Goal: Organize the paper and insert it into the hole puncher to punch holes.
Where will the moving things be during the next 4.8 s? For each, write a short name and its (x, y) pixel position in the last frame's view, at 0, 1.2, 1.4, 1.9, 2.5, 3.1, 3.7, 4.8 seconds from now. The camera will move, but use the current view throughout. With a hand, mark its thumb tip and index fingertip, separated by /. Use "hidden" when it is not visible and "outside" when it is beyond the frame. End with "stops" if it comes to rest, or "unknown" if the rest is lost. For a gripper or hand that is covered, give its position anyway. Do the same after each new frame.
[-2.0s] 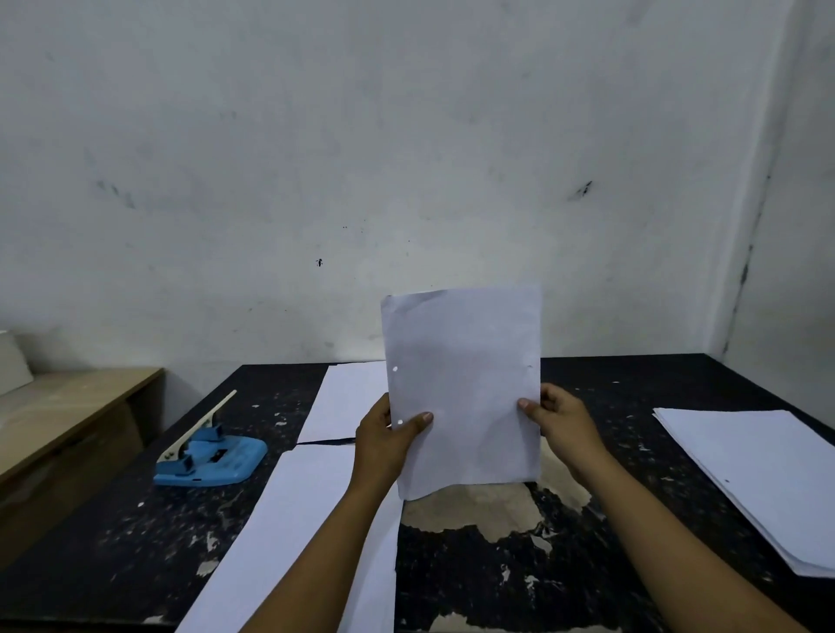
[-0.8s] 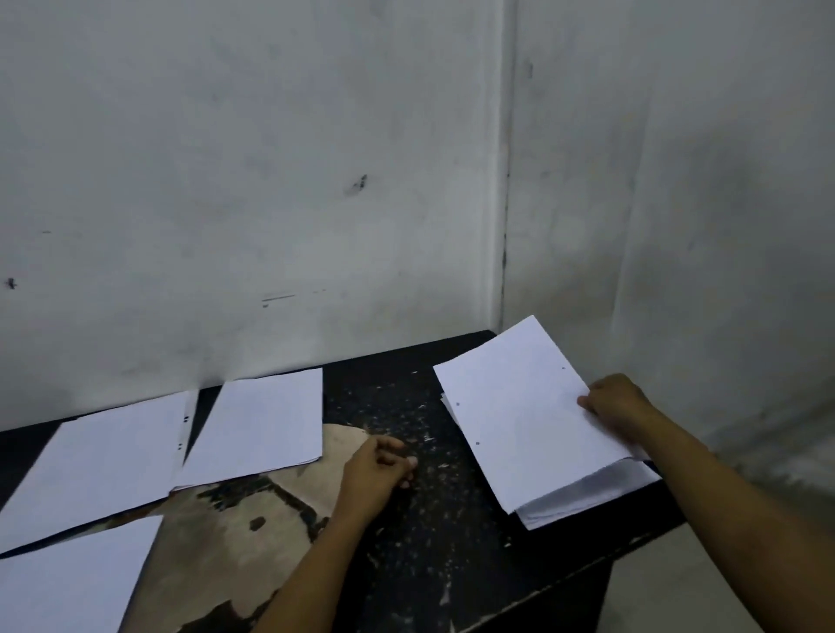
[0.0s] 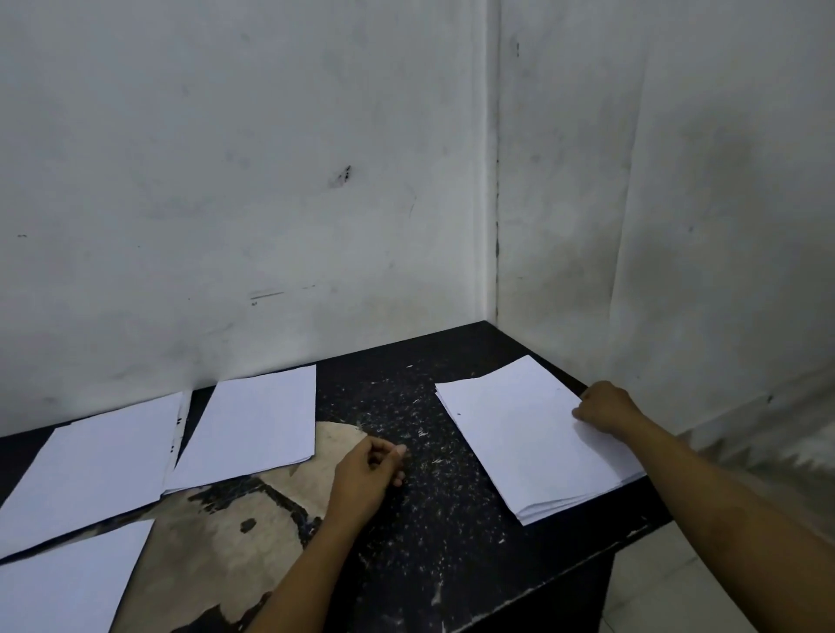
bunch of white paper sheets: (254, 424) (254, 424) (254, 420) (259, 421) (271, 416) (267, 405) (258, 410) (243, 430)
left hand: (402, 445)/(398, 455) (232, 420)/(196, 431) (240, 428)/(202, 428) (230, 438)/(208, 427) (262, 420)/(215, 409) (235, 405)/(230, 398) (209, 423)/(203, 397) (210, 465)/(201, 438)
right hand: (581, 415)/(586, 416) (320, 458)/(332, 431) (319, 456)/(331, 430) (318, 455)/(330, 430) (318, 454)/(330, 430) (335, 445)/(334, 426) (327, 387)/(327, 370) (319, 428)/(316, 413)

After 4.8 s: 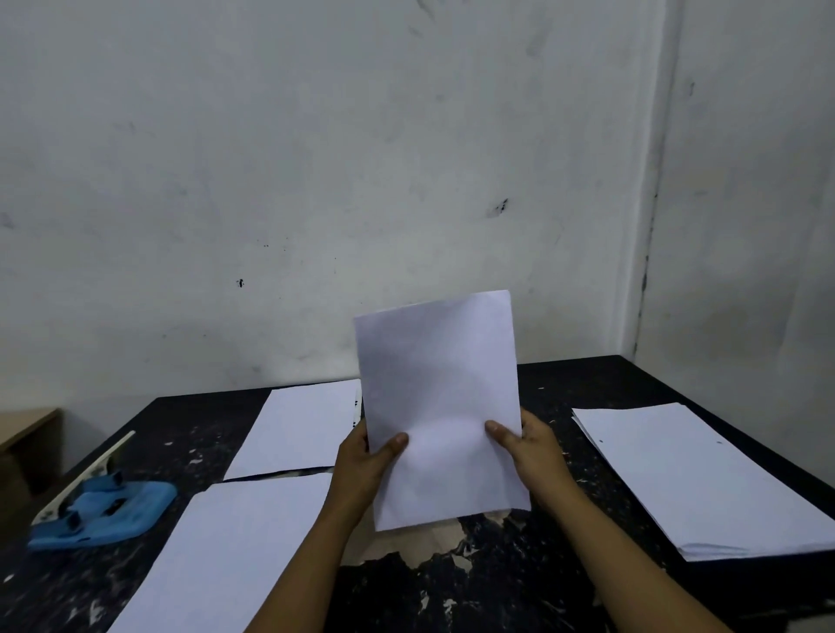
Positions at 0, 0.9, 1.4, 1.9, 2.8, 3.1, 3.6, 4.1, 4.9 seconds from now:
bunch of white paper sheets: (441, 410) (243, 475) (142, 518) (136, 518) (136, 523) (144, 524) (143, 524) (143, 520) (153, 518)
left hand: (405, 435)/(393, 412) (134, 462)/(123, 476) (65, 472)/(62, 477) (58, 469)/(57, 480) (134, 417)/(133, 426) (143, 414)/(159, 421) (178, 465)/(180, 450) (179, 458)/(179, 447) (125, 402)/(152, 444)
right hand: (489, 422)/(488, 409) (286, 453)/(297, 445) (200, 489)/(214, 483) (198, 493)/(214, 489) (193, 495)/(208, 491) (200, 495)/(209, 492) (194, 494)/(212, 488) (194, 492)/(213, 487) (207, 489)/(220, 486)

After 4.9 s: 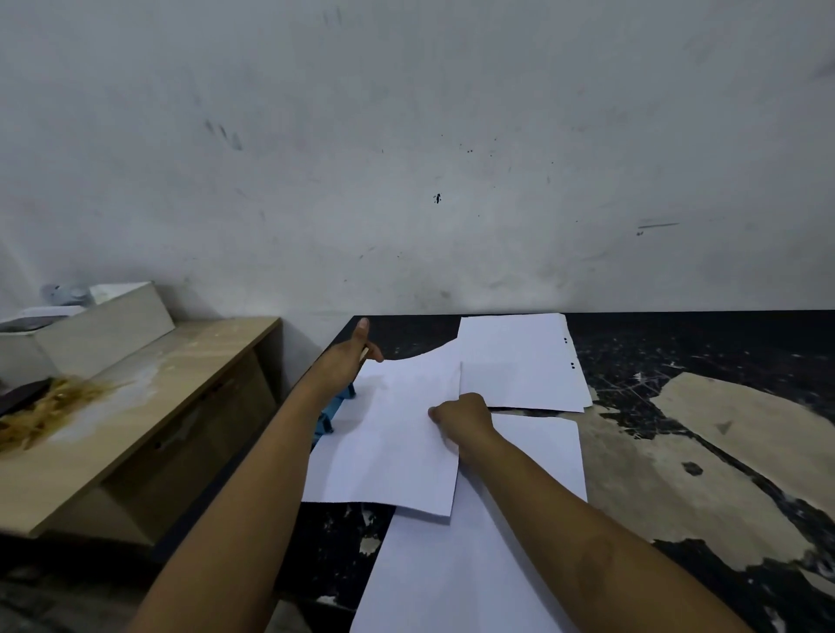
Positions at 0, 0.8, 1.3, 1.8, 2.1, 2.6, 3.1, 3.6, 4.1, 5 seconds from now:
bunch of white paper sheets: (391, 433) (596, 396) outside outside outside hidden hidden hidden outside outside
left hand: (365, 319)/(384, 363) (506, 335)/(480, 338) (672, 375)/(633, 344) (683, 415)/(640, 381) (738, 408)/(687, 370) outside outside outside outside (533, 446)/(516, 445)
right hand: (435, 414)/(442, 412) (616, 363)/(611, 355) (804, 372)/(802, 355) (812, 417)/(809, 402) outside outside outside outside outside (634, 480)/(620, 448)

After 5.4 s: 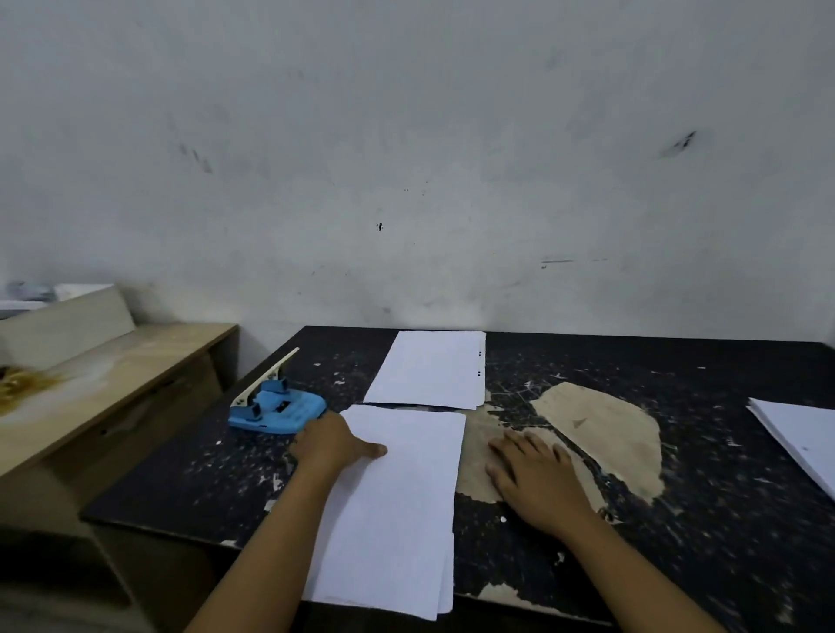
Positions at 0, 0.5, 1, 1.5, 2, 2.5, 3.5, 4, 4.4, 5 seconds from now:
bunch of white paper sheets: (385, 506) (386, 498) (471, 450) (499, 449) (521, 351) (531, 370) (490, 396) (374, 413) (324, 437) (308, 431)
left hand: (386, 448)/(334, 428) (378, 438)/(354, 422) (451, 383)/(429, 350) (448, 442)/(438, 424) (454, 370)/(446, 350) (473, 397)/(468, 384) (434, 441)/(426, 418) (318, 448)/(312, 437) (266, 434)/(265, 430) (246, 435)/(242, 431)
right hand: (490, 460)/(489, 434) (492, 462)/(488, 441) (524, 426)/(533, 415) (551, 426)/(554, 414) (581, 356)/(583, 338) (591, 386)/(588, 370) (535, 398)/(534, 396) (407, 389)/(411, 388) (366, 407)/(366, 408) (367, 414)/(361, 409)

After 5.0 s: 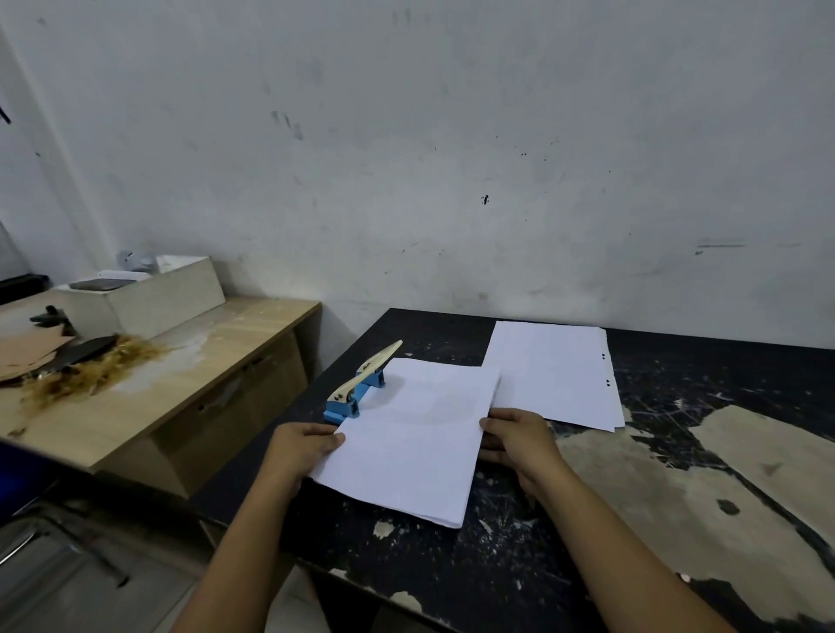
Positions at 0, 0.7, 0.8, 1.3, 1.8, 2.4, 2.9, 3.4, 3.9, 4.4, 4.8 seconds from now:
bunch of white paper sheets: (411, 436) (401, 439) (401, 438) (401, 438) (404, 446) (405, 447) (404, 442) (404, 442) (451, 442) (589, 441) (697, 396)
left hand: (346, 436)/(340, 429) (332, 434)/(331, 430) (324, 422)/(318, 417) (407, 302)/(401, 316) (442, 365)/(438, 358) (445, 372)/(439, 366) (410, 316)/(416, 359) (400, 334)/(407, 333) (390, 323)/(393, 340) (534, 387)/(512, 378) (647, 382)/(625, 347)
right hand: (483, 425)/(475, 419) (468, 428)/(468, 429) (466, 431)/(467, 431) (466, 432)/(464, 433) (465, 432)/(464, 431) (466, 431)/(463, 433) (465, 432)/(463, 435) (467, 433)/(463, 431) (521, 442)/(517, 434) (692, 438)/(683, 422) (826, 416)/(814, 397)

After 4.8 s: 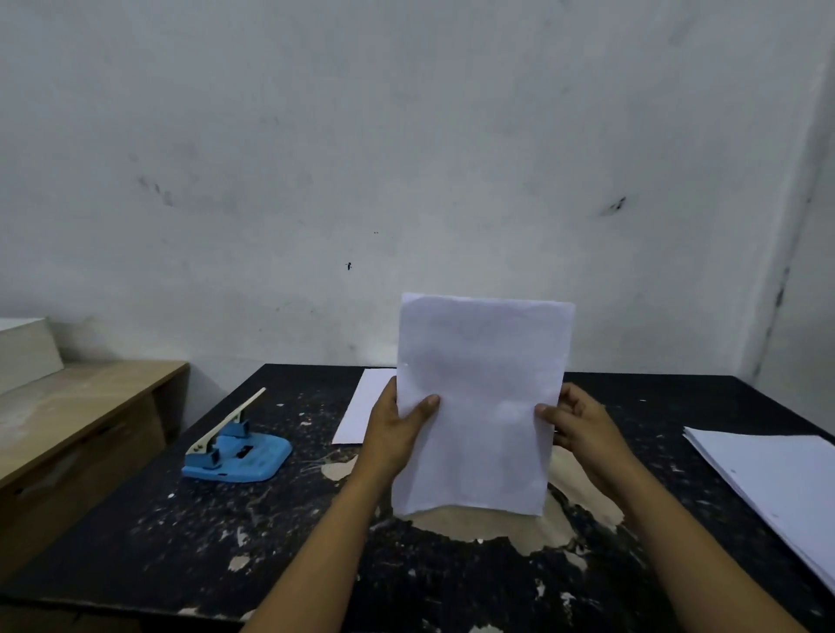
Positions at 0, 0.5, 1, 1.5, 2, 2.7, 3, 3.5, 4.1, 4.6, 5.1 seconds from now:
bunch of white paper sheets: (479, 405) (472, 409) (565, 410) (756, 489) (803, 529) (778, 492) stops
bunch of white paper sheets: (365, 406) (365, 406) (365, 406) (365, 406) (365, 406) (365, 406) (365, 406) (365, 406) (406, 405) (402, 402) (386, 389)
left hand: (437, 395)/(426, 372) (447, 416)/(427, 392) (557, 415)/(541, 396) (745, 476)/(733, 469) (772, 505)/(744, 479) (695, 480)/(705, 475) (582, 460)/(580, 453) (442, 457)/(438, 455) (392, 423)/(347, 411) (352, 417)/(344, 419) (342, 409)/(336, 411)
right hand: (539, 406)/(534, 395) (545, 432)/(542, 425) (663, 425)/(660, 419) outside outside (834, 474)/outside (651, 458)/(654, 459) (472, 451)/(483, 434) (470, 448)/(480, 430) (470, 447)/(479, 430) (447, 412)/(471, 415)

